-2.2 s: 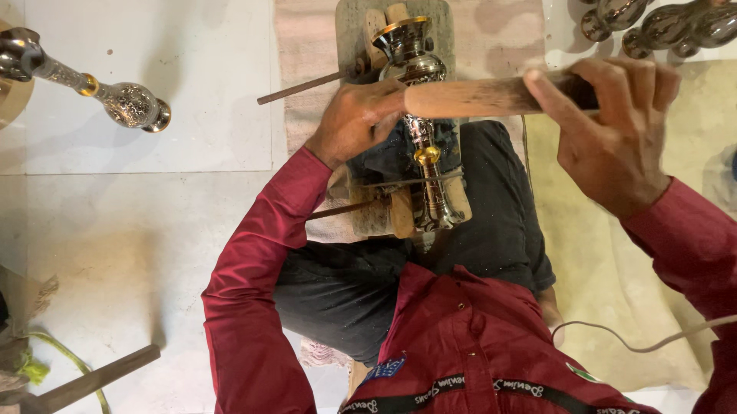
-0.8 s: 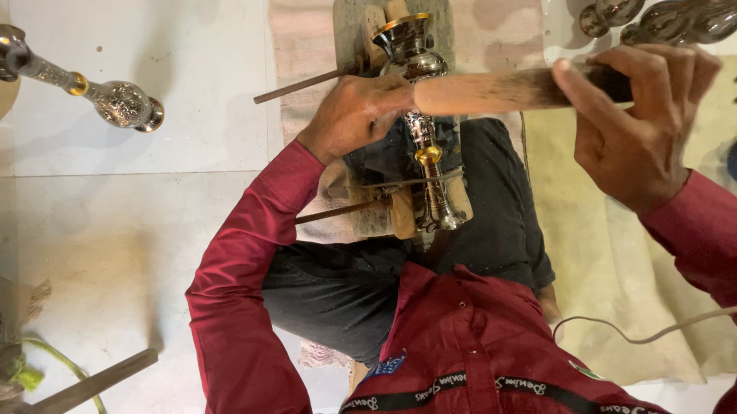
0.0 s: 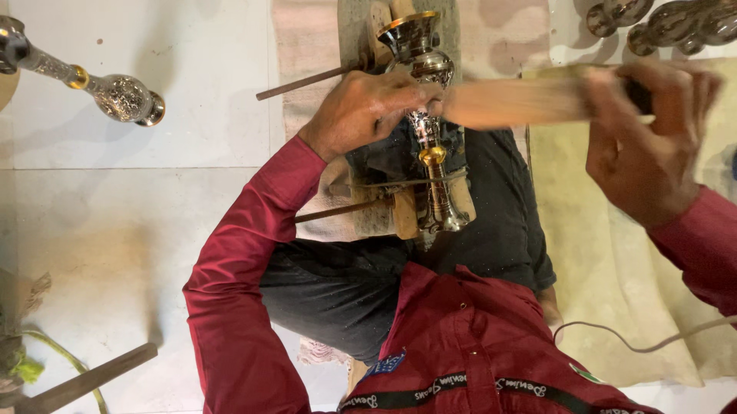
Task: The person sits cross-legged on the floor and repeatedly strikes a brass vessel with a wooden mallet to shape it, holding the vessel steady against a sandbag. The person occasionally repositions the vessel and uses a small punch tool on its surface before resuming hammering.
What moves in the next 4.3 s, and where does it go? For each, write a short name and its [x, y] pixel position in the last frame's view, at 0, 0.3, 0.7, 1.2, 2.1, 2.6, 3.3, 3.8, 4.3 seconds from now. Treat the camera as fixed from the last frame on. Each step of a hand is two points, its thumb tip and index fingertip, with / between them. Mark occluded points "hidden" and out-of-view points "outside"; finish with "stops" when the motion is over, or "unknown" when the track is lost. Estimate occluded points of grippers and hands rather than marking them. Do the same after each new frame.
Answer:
flat wooden mallet stick: [558, 98] [541, 88] [503, 101] [494, 159] [428, 259] [422, 275] [433, 245] [434, 263] [441, 248]
small metal punch with red band: [428, 105] [426, 98] [364, 91] [360, 167] [376, 179] [380, 187] stops
left hand: [416, 107]/[437, 99] [411, 103]/[433, 94] [371, 89]/[365, 75] [361, 161]/[346, 148] [378, 177]/[358, 169] [384, 183]/[362, 177] [392, 180]/[369, 174] [382, 185]/[361, 178] [388, 182]/[367, 173]
right hand: [605, 106]/[584, 74] [591, 108]/[564, 75] [536, 136]/[534, 95] [480, 182]/[500, 161] [438, 234]/[437, 224] [432, 244]/[424, 237] [444, 228]/[443, 214] [445, 239]/[445, 230] [469, 236]/[458, 219]

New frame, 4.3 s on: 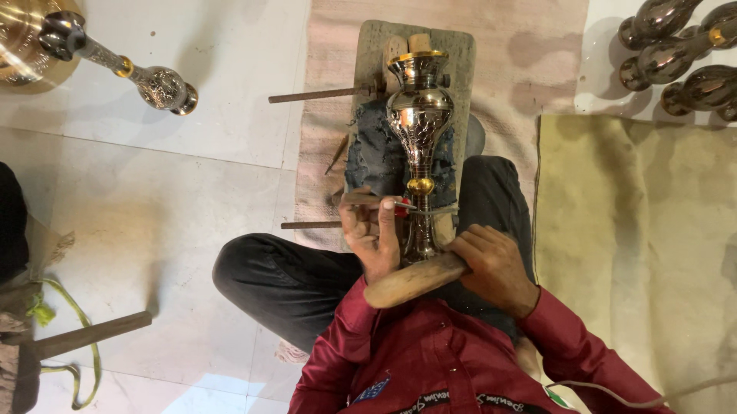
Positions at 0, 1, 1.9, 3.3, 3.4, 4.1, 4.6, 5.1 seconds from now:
flat wooden mallet stick: [432, 274] [421, 271] [515, 174] [536, 125] [558, 110] [516, 127] [527, 125] [536, 121]
small metal punch with red band: [378, 202] [384, 198] [418, 142] [448, 136] stops
left hand: [388, 201]/[370, 189] [390, 193]/[370, 182] [429, 154]/[423, 136] [443, 154]/[460, 114] [441, 155]/[459, 113] [442, 155]/[459, 117] [440, 154]/[460, 115] [439, 152]/[454, 112]
right hand: [462, 267]/[453, 248] [441, 254]/[438, 242] [506, 211]/[521, 197] [545, 158]/[545, 103] [550, 155]/[566, 98] [541, 154]/[532, 107] [545, 152]/[533, 104] [571, 151]/[565, 106]

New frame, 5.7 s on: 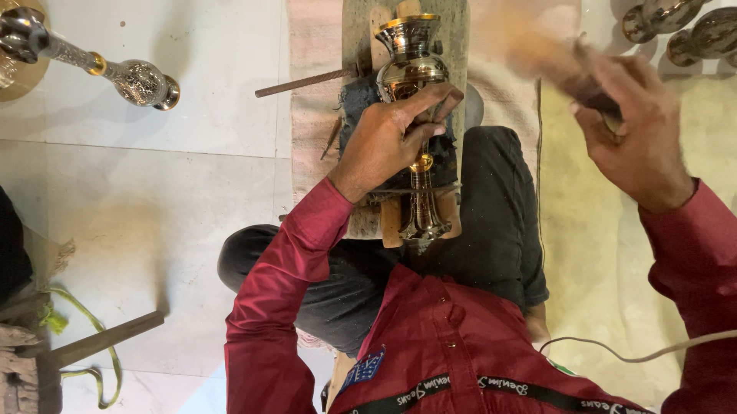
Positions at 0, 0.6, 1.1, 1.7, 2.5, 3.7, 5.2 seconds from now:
flat wooden mallet stick: [564, 71] [584, 60] [552, 73] [581, 52] [540, 56] [543, 34] [514, 37]
small metal punch with red band: [443, 108] [444, 107] [445, 106] [444, 105] [443, 106] [435, 107] [424, 110]
left hand: [438, 129]/[445, 84] [439, 129]/[451, 77] [439, 129]/[445, 78] [437, 127]/[448, 77] [443, 127]/[446, 77] [443, 123]/[441, 72] [433, 123]/[430, 81]
right hand: [575, 108]/[581, 50] [570, 103]/[593, 39] [585, 105]/[567, 56] [580, 101]/[591, 27] [585, 85]/[569, 24] [604, 58]/[561, 17] [593, 56]/[543, 11]

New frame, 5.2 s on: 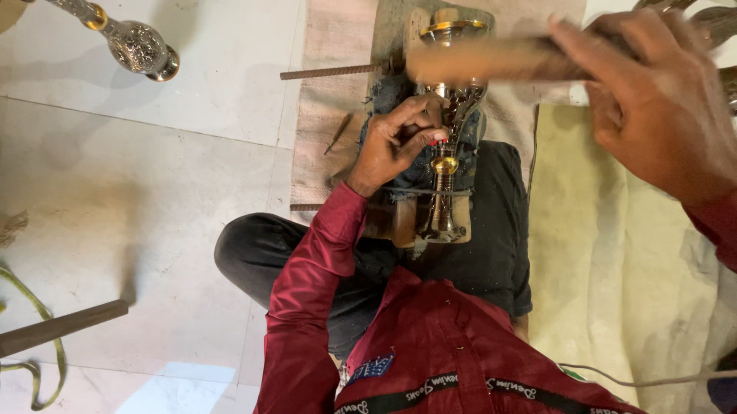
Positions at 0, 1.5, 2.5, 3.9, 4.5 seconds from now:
flat wooden mallet stick: [536, 60] [512, 59] [504, 17] [521, 118] [579, 103]
small metal punch with red band: [435, 117] [428, 121] [428, 120] [458, 118] [464, 114]
left hand: [441, 131]/[445, 90] [442, 125]/[441, 88] [440, 128]/[442, 99] [458, 135]/[470, 95] [457, 133]/[482, 90]
right hand: [603, 88]/[568, 39] [578, 95]/[529, 32] [561, 70]/[511, 26] [524, 157]/[543, 112] [549, 143]/[579, 99]

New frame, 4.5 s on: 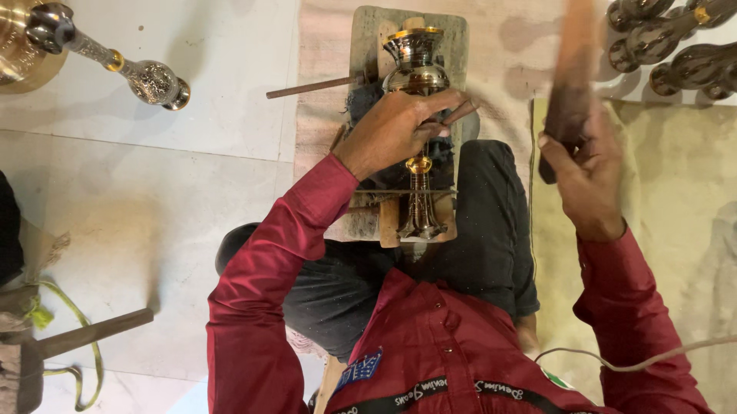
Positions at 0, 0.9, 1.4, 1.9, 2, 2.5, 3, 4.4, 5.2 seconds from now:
flat wooden mallet stick: [570, 94] [530, 117] [505, 124] [505, 104] [555, 76] [565, 86] [485, 121] [479, 158] [519, 140]
small metal punch with red band: [454, 116] [455, 119] [440, 120] [439, 121] [442, 119] [442, 120] [438, 105] [462, 124] [462, 121]
left hand: [449, 135]/[468, 91] [445, 132]/[474, 93] [438, 142]/[457, 100] [438, 137]/[454, 100] [439, 139]/[454, 102] [434, 139]/[452, 106] [434, 128]/[439, 85] [449, 121]/[456, 121] [445, 117]/[466, 112]
right hand: [543, 137]/[571, 90] [545, 152]/[554, 102] [524, 161]/[522, 111] [545, 140]/[534, 88] [529, 130]/[551, 75] [541, 134]/[558, 96] [493, 168]/[506, 120] [483, 189]/[493, 146] [504, 181]/[525, 141]

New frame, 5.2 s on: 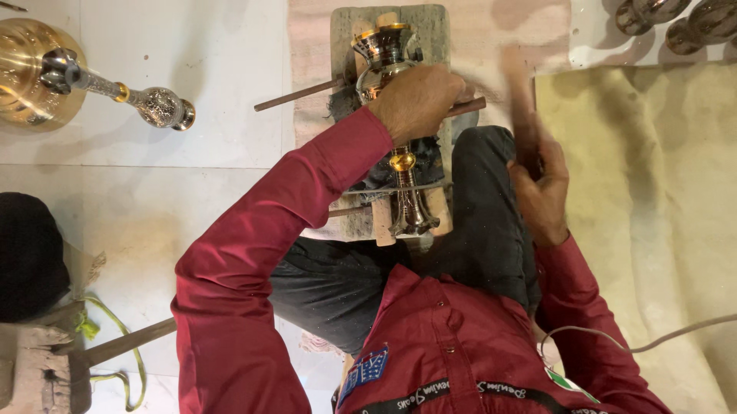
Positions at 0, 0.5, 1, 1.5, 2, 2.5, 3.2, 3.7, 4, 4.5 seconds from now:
flat wooden mallet stick: [524, 121] [528, 114] [507, 116] [520, 112] [500, 100] [502, 99] [489, 99] [480, 110] [486, 93] [534, 64]
small metal punch with red band: [462, 108] [458, 112] [460, 115] [458, 111] [445, 112] [444, 115] [432, 114] [431, 102] [442, 99] [443, 100]
left hand: [444, 106]/[465, 98] [441, 127]/[470, 100] [444, 128]/[474, 98] [445, 126]/[473, 96] [433, 127]/[459, 95] [435, 130]/[454, 102] [426, 124]/[440, 95] [435, 123]/[440, 81] [437, 121]/[447, 74] [427, 109]/[449, 76]
right hand: [512, 165]/[530, 122] [505, 172]/[532, 125] [515, 168]/[529, 116] [535, 162]/[545, 112] [531, 151]/[522, 99] [539, 133]/[531, 87] [537, 145]/[514, 92] [504, 154]/[503, 105] [517, 133]/[511, 81] [522, 105]/[522, 81]

